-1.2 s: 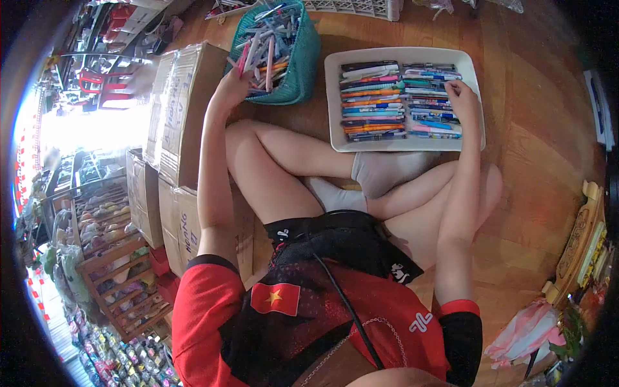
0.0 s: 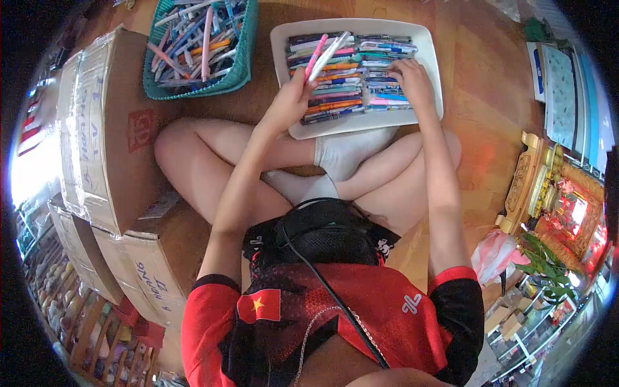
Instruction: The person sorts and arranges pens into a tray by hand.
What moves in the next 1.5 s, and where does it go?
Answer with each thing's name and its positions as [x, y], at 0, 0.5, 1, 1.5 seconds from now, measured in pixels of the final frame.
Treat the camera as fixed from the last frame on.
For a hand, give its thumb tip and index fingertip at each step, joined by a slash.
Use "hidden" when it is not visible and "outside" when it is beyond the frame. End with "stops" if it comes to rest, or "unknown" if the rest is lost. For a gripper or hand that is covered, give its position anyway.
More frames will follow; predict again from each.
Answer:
bunch of pink and white pens: [322, 57] [324, 58] [386, 66] [382, 55]
left hand: [316, 82]/[308, 81] [316, 82]/[308, 80] [375, 84]/[366, 76] [377, 74]/[367, 64]
right hand: [393, 73]/[393, 66] [394, 70]/[395, 67] [405, 73]/[409, 66] [414, 66]/[412, 65]

